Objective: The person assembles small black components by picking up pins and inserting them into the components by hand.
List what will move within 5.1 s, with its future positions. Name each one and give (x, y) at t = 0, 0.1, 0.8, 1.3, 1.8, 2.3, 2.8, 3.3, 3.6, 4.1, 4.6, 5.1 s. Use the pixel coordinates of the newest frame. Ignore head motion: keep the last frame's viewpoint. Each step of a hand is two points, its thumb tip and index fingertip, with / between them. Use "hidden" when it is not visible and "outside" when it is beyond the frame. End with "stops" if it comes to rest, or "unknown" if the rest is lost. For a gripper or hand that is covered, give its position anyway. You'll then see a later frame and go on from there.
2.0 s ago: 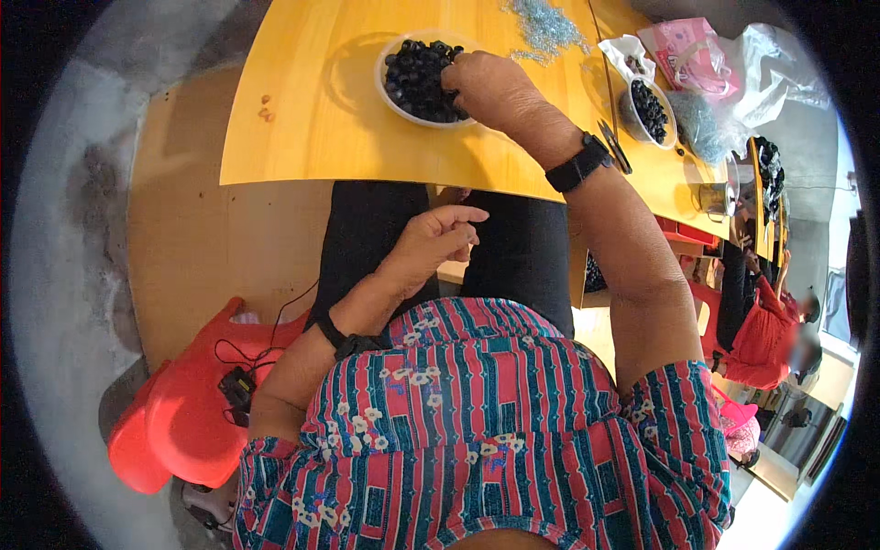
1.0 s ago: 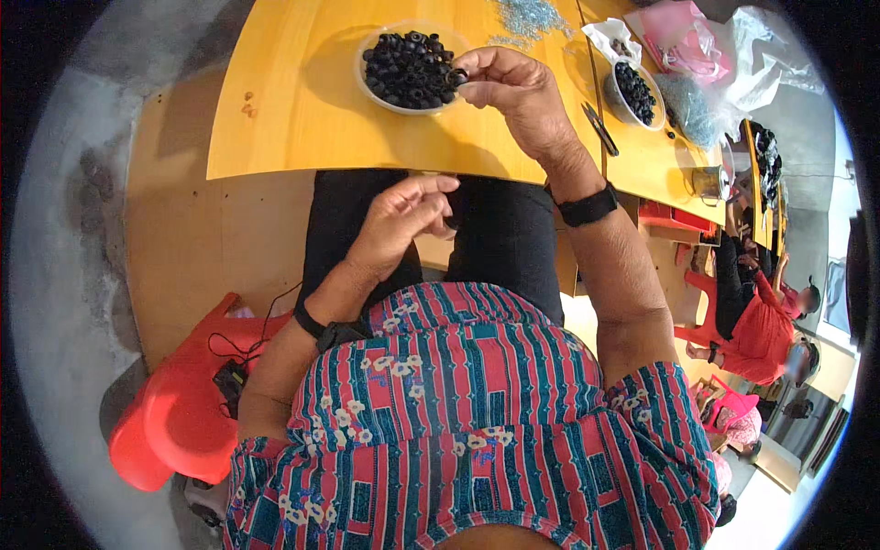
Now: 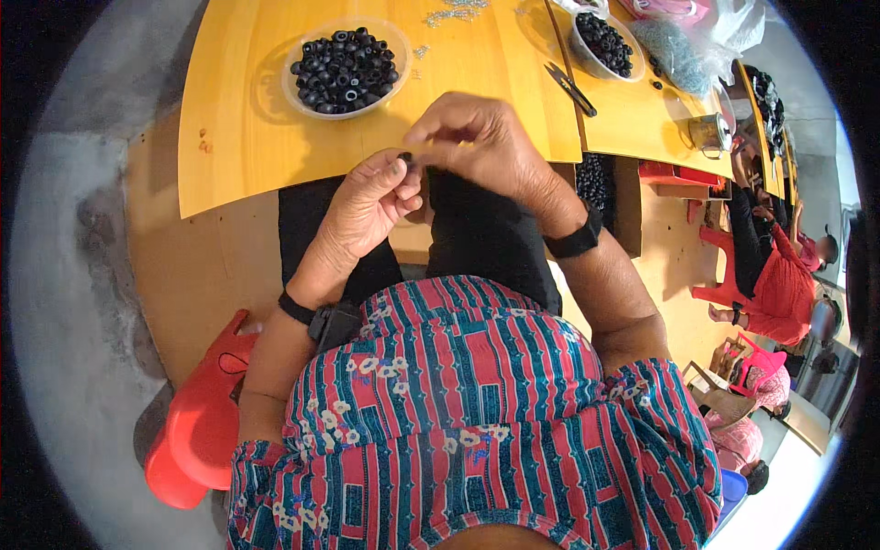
black round plastic cap: (407, 161) (406, 166) (411, 156) (417, 155) (426, 161) (429, 163) (424, 156) (428, 155) (423, 153) (431, 165) (445, 171) (451, 169)
small silver metal pin: hidden hidden hidden (442, 108) (435, 149) (434, 162) (427, 156) (431, 154) (427, 154) (437, 162) (448, 170) (454, 169)
left hand: (392, 159)/(410, 163) (395, 164)/(413, 168) (401, 164)/(421, 156) (410, 165)/(422, 153) (424, 169)/(427, 160) (421, 170)/(430, 162) (410, 162)/(428, 163) (404, 159)/(427, 159) (408, 156)/(425, 157) (418, 166)/(429, 170) (433, 174)/(442, 174) (439, 174)/(447, 173)
right hand: (425, 156)/(416, 138) (439, 111)/(436, 92) (442, 89)/(448, 89) (452, 128)/(447, 116) (439, 154)/(435, 139) (435, 150)/(431, 145) (429, 169)/(419, 147) (430, 168)/(423, 151) (427, 164)/(424, 148) (436, 166)/(428, 160) (412, 77)/(406, 75) (409, 71)/(406, 64)

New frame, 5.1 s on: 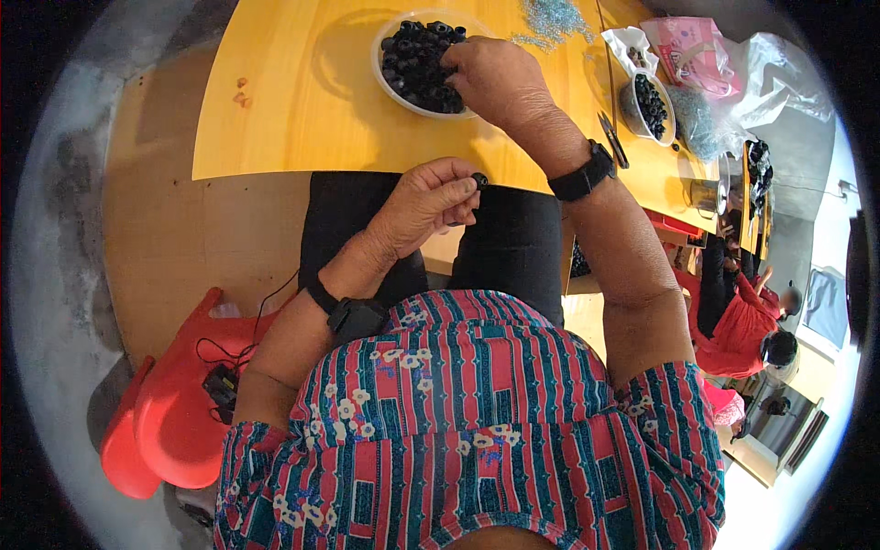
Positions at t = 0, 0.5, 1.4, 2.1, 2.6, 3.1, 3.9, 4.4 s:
black round plastic cap: (480, 180) (480, 183) (455, 166) (456, 173) (465, 174) stops
small silver metal pin: (483, 180) (484, 183) (458, 168) (459, 173) (467, 174) stops
small black plastic insert: hidden hidden (508, 133) (495, 167) (493, 169) (486, 174) stops
left hand: (468, 183)/(474, 183) (469, 185)/(476, 186) (443, 165)/(453, 163) (445, 172)/(462, 168) (452, 174)/(467, 170) (453, 175)/(467, 171) (457, 184)/(471, 171) (456, 182)/(471, 170)
right hand: (457, 74)/(454, 66) (447, 78)/(452, 72) (511, 141)/(509, 124) (505, 174)/(498, 160) (503, 177)/(496, 161) (492, 181)/(489, 165) (492, 183)/(489, 170) (496, 187)/(493, 174)

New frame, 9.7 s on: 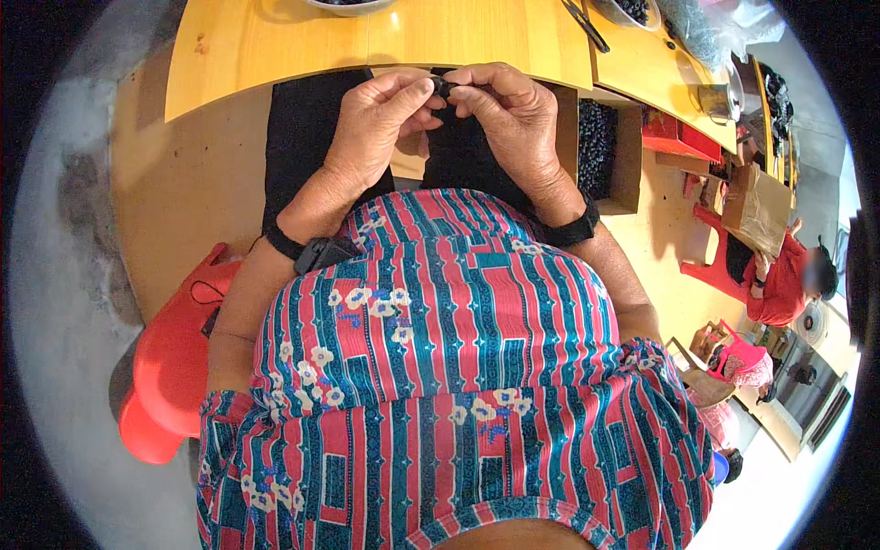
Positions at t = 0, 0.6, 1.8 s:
black round plastic cap: (437, 85) (439, 90) (438, 103)
small black plastic insert: (448, 88) (452, 93) (447, 107)
left hand: (421, 83)/(433, 82) (421, 87)/(435, 92) (423, 94)/(433, 114)
right hand: (459, 91)/(457, 83) (464, 91)/(454, 85) (450, 116)/(428, 105)

